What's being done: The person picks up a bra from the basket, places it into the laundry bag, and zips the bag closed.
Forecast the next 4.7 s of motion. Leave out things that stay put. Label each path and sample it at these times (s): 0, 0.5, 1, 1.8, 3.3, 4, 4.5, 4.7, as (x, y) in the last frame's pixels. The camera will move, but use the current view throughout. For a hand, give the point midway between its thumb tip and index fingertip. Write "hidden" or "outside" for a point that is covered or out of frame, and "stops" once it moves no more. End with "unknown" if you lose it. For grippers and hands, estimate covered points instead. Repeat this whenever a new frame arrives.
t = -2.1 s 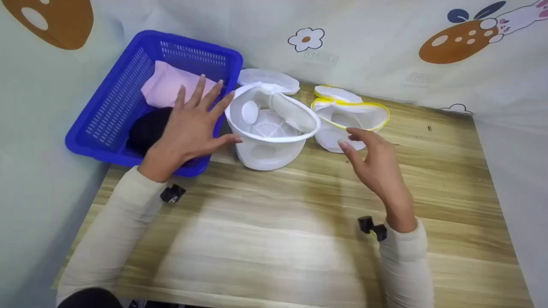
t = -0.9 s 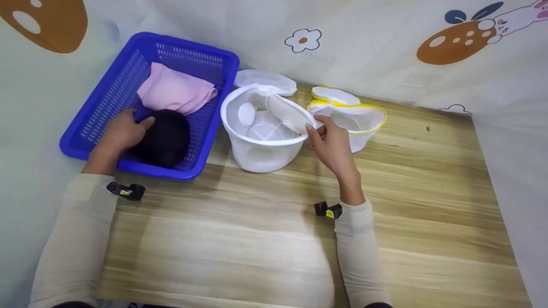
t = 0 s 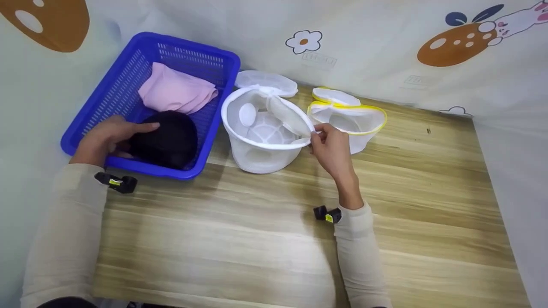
black bra: (167, 139) (168, 139) (168, 138) (171, 133) (176, 131) (164, 117) (164, 105) (168, 102)
left hand: (143, 130) (147, 132) (150, 133) (157, 129) (158, 124) (143, 113) (143, 101) (146, 96)
right hand: (309, 133) (304, 132) (301, 123) (299, 131) stops

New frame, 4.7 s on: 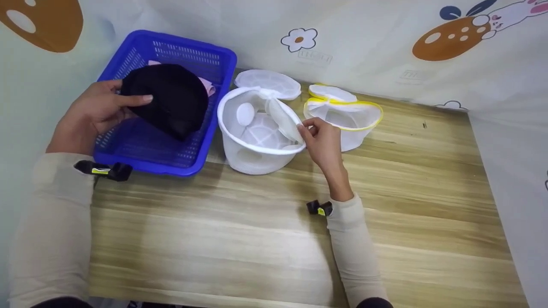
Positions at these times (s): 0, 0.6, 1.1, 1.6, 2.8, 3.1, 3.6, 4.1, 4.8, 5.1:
black bra: (167, 99) (187, 91) (210, 89) (235, 94) (260, 107) (260, 114) (266, 126) (268, 132) (269, 140) (270, 141)
white mesh laundry bag with white rim: (261, 130) (262, 130) (263, 132) (263, 139) (262, 146) (262, 148) (265, 145) (267, 146) (270, 148) (272, 148)
left hand: (143, 94) (166, 86) (190, 83) (218, 86) (243, 99) (246, 107) (253, 119) (254, 124) (260, 137) (263, 134)
right hand: (298, 128) (298, 124) (299, 123) (298, 124) (300, 122) (301, 120) (303, 120) (304, 118) (310, 115) (309, 117)

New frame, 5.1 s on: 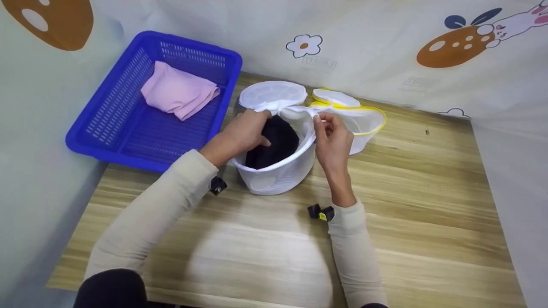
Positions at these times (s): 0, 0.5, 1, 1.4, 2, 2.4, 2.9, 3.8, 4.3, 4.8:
black bra: (273, 143) (274, 141) (272, 143) (272, 144) (254, 138) stops
white mesh laundry bag with white rim: (275, 151) (277, 150) (275, 150) (278, 149) (275, 144) (276, 145) (274, 144) (265, 143) stops
left hand: (266, 136) (258, 128) (252, 129) (255, 128) (254, 120) (243, 115) (229, 134) (215, 127) (212, 130) (212, 130)
right hand: (313, 120) (314, 120) (314, 120) (319, 124) (320, 131) (318, 132) (314, 132) (312, 120) (301, 93) (300, 103)

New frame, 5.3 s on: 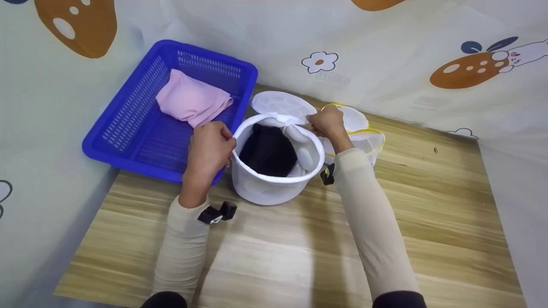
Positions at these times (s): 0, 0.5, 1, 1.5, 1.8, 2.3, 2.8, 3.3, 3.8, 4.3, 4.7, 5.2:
left hand: (227, 142) (228, 142) (226, 142) (227, 141) (226, 141) (227, 140) (230, 137) (232, 137) (234, 137) (236, 137) (237, 134) (239, 132)
right hand: (307, 124) (310, 122) (314, 114) (316, 114) (318, 112) (325, 115) (328, 114) (331, 117) (330, 129) (327, 136) (325, 143) (322, 148)

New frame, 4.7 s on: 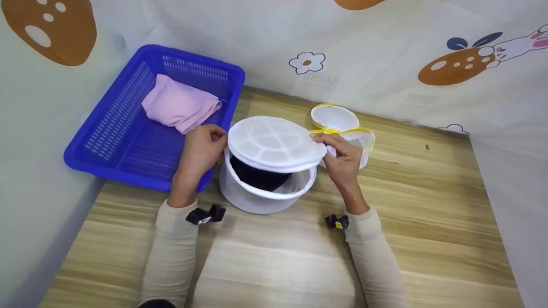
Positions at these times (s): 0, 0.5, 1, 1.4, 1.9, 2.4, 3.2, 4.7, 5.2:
left hand: (225, 139) (226, 137) (232, 140) (231, 139) (233, 140) (234, 141) (273, 123) (275, 129) (267, 128)
right hand: (314, 145) (311, 150) (308, 157) (313, 138) (296, 137) (301, 136) (304, 135) (307, 137) (308, 137)

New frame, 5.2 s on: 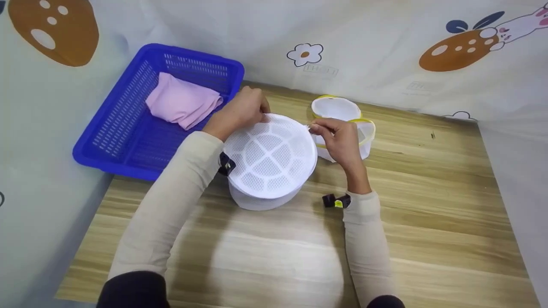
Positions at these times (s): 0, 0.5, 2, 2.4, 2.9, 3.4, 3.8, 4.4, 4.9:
left hand: (265, 121) (259, 120) (252, 119) (253, 124) (281, 124) (286, 126) (278, 124) (271, 124) (269, 124)

